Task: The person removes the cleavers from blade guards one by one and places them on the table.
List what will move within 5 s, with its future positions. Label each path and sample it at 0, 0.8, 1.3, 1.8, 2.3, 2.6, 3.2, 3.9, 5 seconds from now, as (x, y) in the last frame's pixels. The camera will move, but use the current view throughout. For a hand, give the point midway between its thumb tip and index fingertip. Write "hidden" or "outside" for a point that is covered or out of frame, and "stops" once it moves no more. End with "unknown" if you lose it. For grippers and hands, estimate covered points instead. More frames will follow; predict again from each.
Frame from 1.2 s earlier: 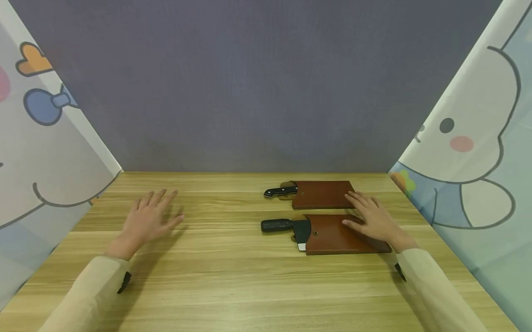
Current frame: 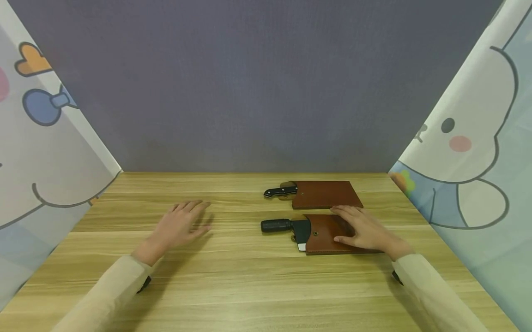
left hand: (205, 219) (232, 226) (249, 231) (264, 233) (276, 227) (281, 228) (286, 231) (288, 231) (287, 226)
right hand: (336, 228) (327, 235) (323, 237) stops

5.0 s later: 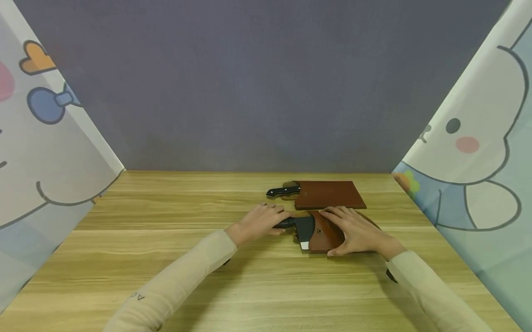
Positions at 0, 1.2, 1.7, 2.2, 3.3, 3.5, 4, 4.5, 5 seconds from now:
black-bladed cleaver: (304, 228) (303, 227) (301, 227) (300, 228) (294, 228) (293, 228) (290, 228) (286, 229) (282, 229)
left hand: (290, 227) (287, 226) (285, 226) (282, 226) (274, 225) (271, 225) (267, 226) (262, 226) (258, 226)

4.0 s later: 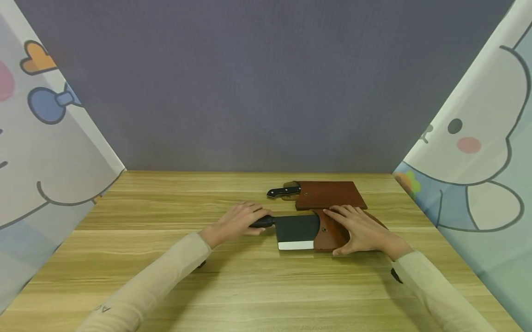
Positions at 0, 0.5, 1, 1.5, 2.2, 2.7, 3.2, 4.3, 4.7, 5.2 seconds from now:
black-bladed cleaver: (291, 229) (287, 230) (282, 230) (279, 230) (273, 230) (270, 229) (266, 227) (248, 226) (239, 229) (231, 235)
brown leather blade guard: (345, 231) (346, 231) (349, 232) (351, 232) (353, 232) (354, 231) (355, 231) (357, 231) (353, 232) (348, 234)
left hand: (268, 226) (262, 226) (258, 227) (254, 226) (247, 226) (244, 225) (239, 225) (220, 223) (210, 226) (201, 232)

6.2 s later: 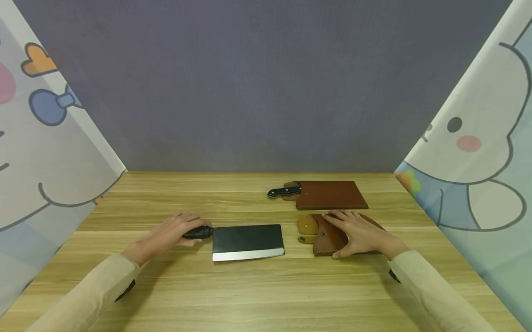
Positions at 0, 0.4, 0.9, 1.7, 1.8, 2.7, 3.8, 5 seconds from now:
left hand: (202, 238) (203, 241) (203, 241) (208, 233) (211, 232) (242, 220) (269, 196) (279, 195)
right hand: (330, 239) (329, 239) (330, 239) (330, 234) (329, 232) (327, 211) (323, 195) (318, 197)

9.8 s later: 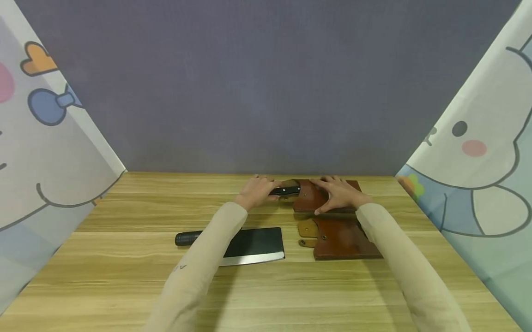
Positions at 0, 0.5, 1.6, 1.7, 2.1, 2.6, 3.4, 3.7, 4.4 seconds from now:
left hand: (280, 193) (277, 192) (275, 192) (275, 192) (273, 191) (270, 190) (265, 188) (264, 188) (260, 184)

